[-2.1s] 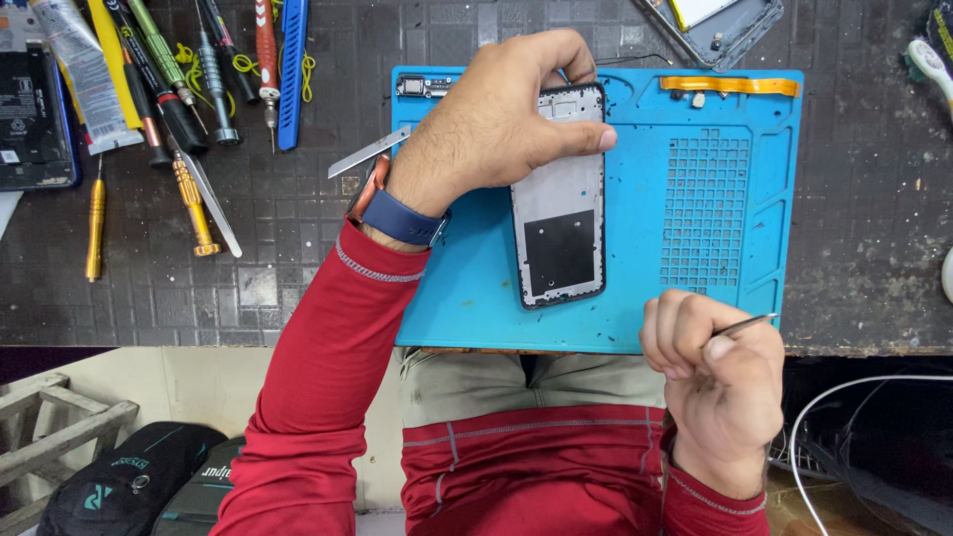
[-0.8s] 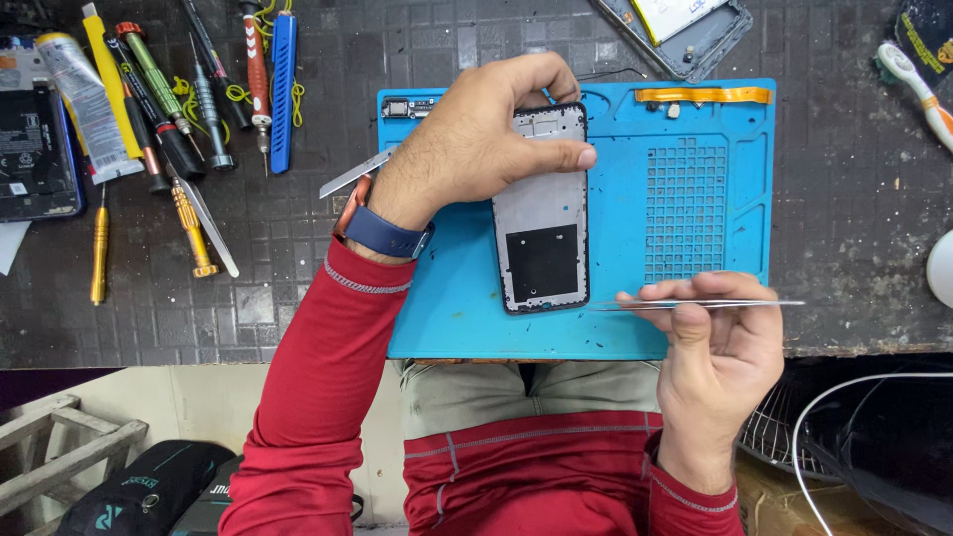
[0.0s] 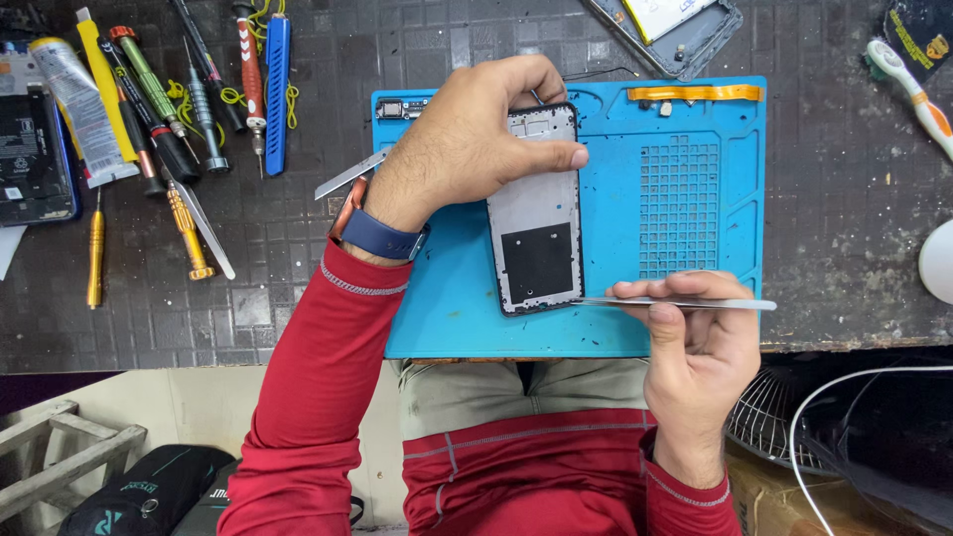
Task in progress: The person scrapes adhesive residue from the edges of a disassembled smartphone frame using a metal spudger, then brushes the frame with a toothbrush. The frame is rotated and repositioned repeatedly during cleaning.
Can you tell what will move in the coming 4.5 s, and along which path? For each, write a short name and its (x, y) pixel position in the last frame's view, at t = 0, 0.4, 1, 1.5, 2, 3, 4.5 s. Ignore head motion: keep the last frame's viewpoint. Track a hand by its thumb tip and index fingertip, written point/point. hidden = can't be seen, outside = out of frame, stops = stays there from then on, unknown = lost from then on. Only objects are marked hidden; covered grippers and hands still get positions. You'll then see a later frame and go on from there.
smartphone frame with silver plate and black patch: (533, 210) (543, 211) (551, 244) (555, 285) (562, 230) (564, 230) (499, 200)
silver metal tweezers: (673, 302) (685, 304) (690, 300) outside outside outside outside
left hand: (582, 162)/(551, 109) (575, 108)/(551, 144) (572, 183)/(584, 130) (548, 250)/(570, 245) (535, 215)/(531, 205) (539, 203)/(544, 196) (539, 154)/(548, 121)
right hand: (656, 299)/(677, 278) (665, 299)/(685, 280) (701, 290)/(691, 256) outside/(873, 4) outside outside outside

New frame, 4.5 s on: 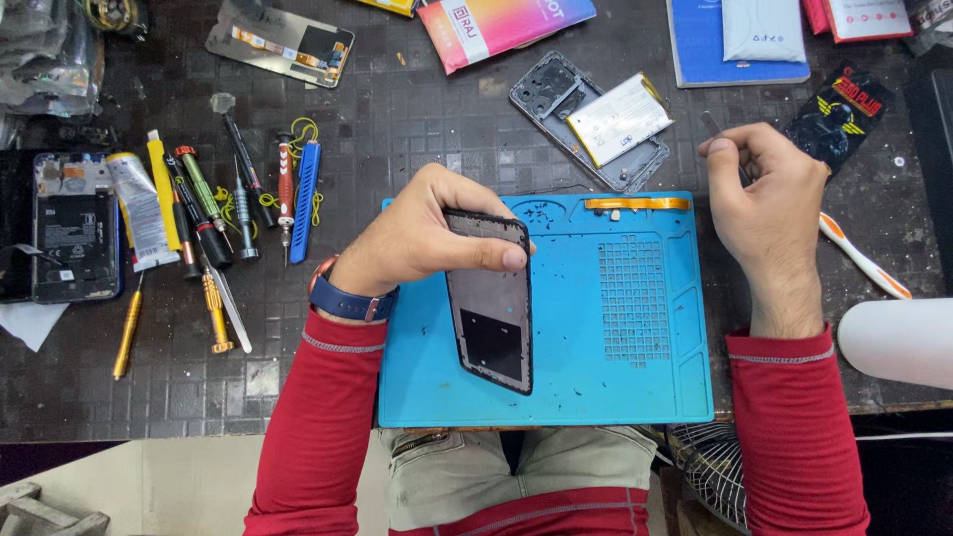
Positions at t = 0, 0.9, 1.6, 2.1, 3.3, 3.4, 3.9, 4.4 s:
smartphone frame with silver plate and black patch: (488, 301) (521, 287) (517, 285) (517, 286) (510, 282) stops
silver metal tweezers: (736, 155) (711, 158) (736, 125) (724, 152) (715, 154) (715, 155) (711, 147) (709, 144)
left hand: (518, 266)/(524, 242) (550, 196)/(552, 210) (547, 199)/(533, 199) (550, 199)/(534, 202) (545, 194)/(526, 199) stops
right hand: (723, 140)/(712, 151) (703, 150)/(694, 153) (737, 126)/(707, 152) (705, 135)/(692, 152) (697, 141)/(688, 154) stops

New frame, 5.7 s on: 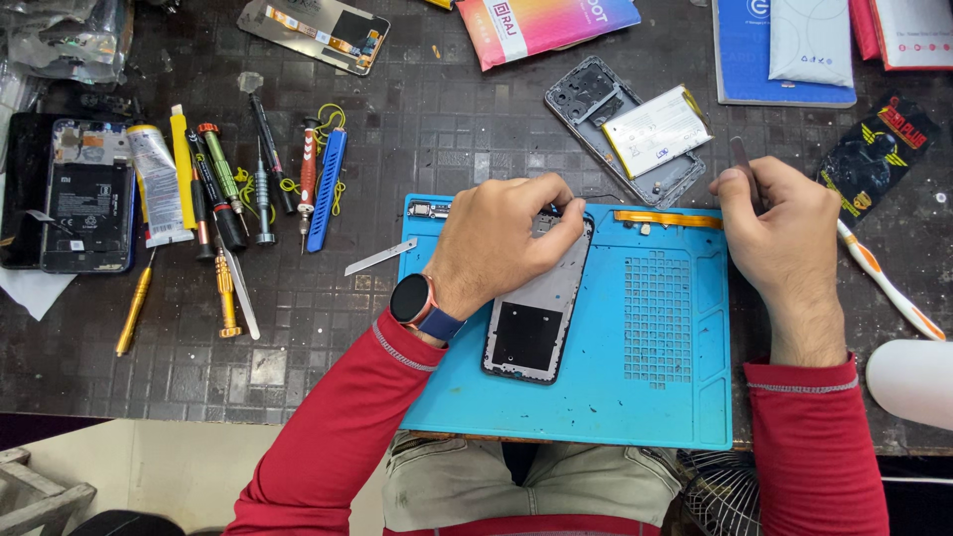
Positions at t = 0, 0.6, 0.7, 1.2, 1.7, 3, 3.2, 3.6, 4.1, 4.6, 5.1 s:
smartphone frame with silver plate and black patch: (538, 295) (537, 294) (535, 294) (560, 326) (532, 322) (536, 343) stops
silver metal tweezers: (748, 174) (745, 174) (745, 174) (768, 161) (804, 152) (648, 378) (647, 378) (639, 383) (611, 394) (599, 394) (579, 400)
left hand: (581, 208)/(562, 212) (578, 209)/(559, 214) (576, 208)/(557, 213) (554, 297)/(584, 244) (577, 309)/(606, 286) (576, 331)/(610, 315) stops
right hand: (730, 171)/(723, 186) (729, 172)/(720, 188) (728, 173)/(721, 191) (755, 169)/(735, 183) (799, 173)/(777, 169) (638, 369)/(645, 357) (637, 369)/(644, 356) (625, 375)/(633, 364) (579, 394)/(600, 377) (566, 392)/(586, 377) (544, 396)/(564, 384)

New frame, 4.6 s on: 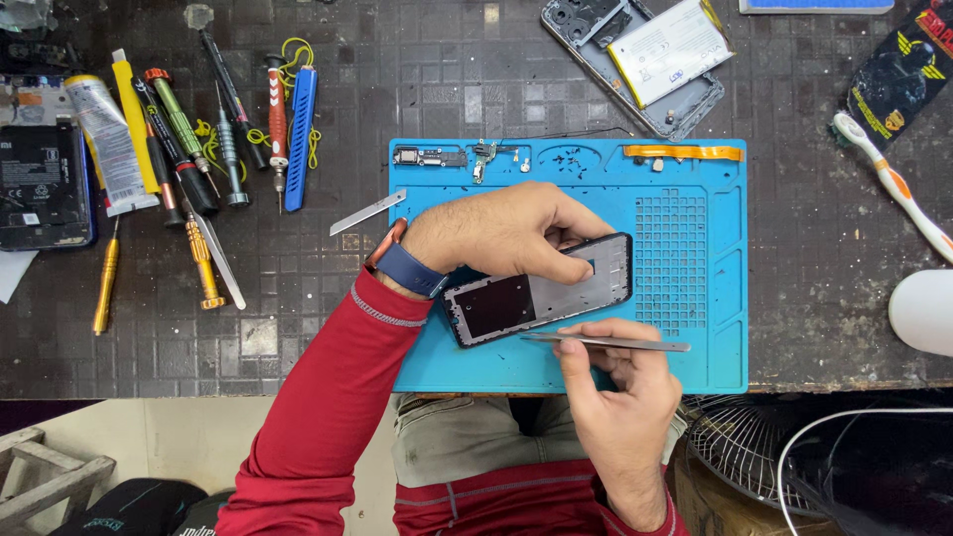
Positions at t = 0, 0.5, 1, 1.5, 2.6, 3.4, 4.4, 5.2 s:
silver metal tweezers: (605, 341) (583, 348) (581, 348) (569, 350) (579, 356) (634, 360) (632, 349) (647, 353)
right hand: (569, 340)/(591, 324) (546, 345)/(568, 332) (548, 342)/(566, 333) (537, 350)/(552, 339) (547, 351)/(565, 346) (592, 339)/(619, 337) (591, 333)/(609, 328) (606, 332)/(628, 328)

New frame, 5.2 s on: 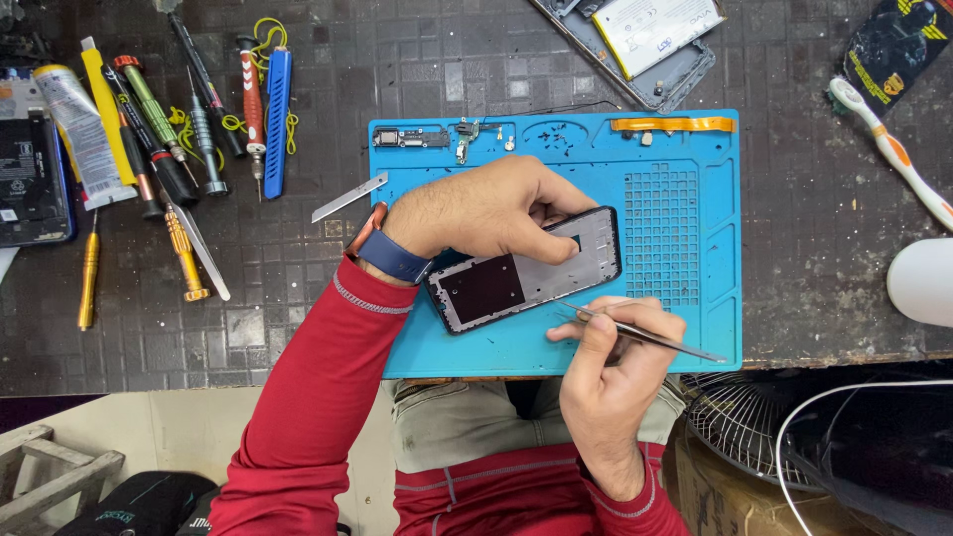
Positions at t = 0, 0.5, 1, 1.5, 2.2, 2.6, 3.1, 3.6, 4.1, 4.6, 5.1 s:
smartphone frame with silver plate and black patch: (524, 271) (521, 272) (529, 273) (537, 274) (532, 270) (532, 269) (551, 231) (536, 196) stops
silver metal tweezers: (639, 333) (642, 322) (659, 329) (547, 343) (500, 357) (512, 347) (674, 307) (634, 296) (617, 302) (612, 307) (596, 305)
left hand: (567, 252)/(605, 227) (568, 256)/(604, 228) (569, 251)/(601, 225) (576, 248)/(599, 224) (570, 244)/(585, 233) (569, 246)/(589, 234) (578, 205)/(610, 167) (558, 143)/(565, 104) (565, 147)/(573, 106) (568, 150)/(576, 112) (563, 153)/(570, 113)
right hand: (597, 313)/(619, 308) (604, 307)/(619, 300) (643, 320)/(628, 319) (531, 343)/(536, 321) (525, 354)/(501, 325) (529, 343)/(514, 315) (649, 298)/(639, 298) (615, 296)/(608, 280) (599, 304)/(603, 289) (593, 308)/(595, 298) (581, 306)/(583, 294)

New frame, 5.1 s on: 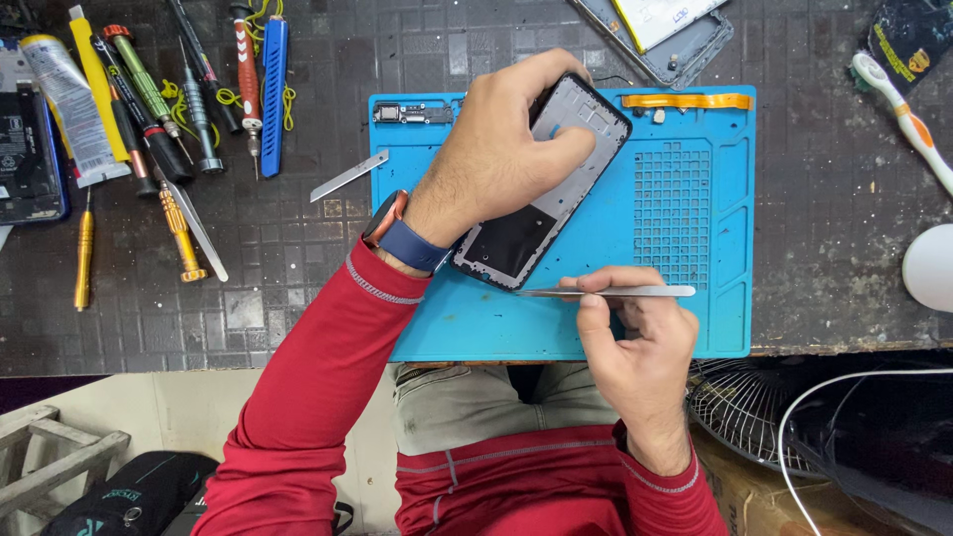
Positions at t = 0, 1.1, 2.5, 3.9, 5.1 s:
smartphone frame with silver plate and black patch: (542, 182) (546, 184) (518, 205) stops
silver metal tweezers: (605, 292) (610, 297) (615, 306) (605, 310) (587, 333)
left hand: (574, 133)/(582, 91) (577, 126)/(580, 95) (507, 200)/(488, 138) (508, 203)/(494, 131) (504, 206)/(487, 137)
right hand: (588, 293)/(591, 280) (591, 295)/(594, 283) (597, 304)/(609, 291) (588, 308)/(601, 295) (563, 325)/(578, 320)

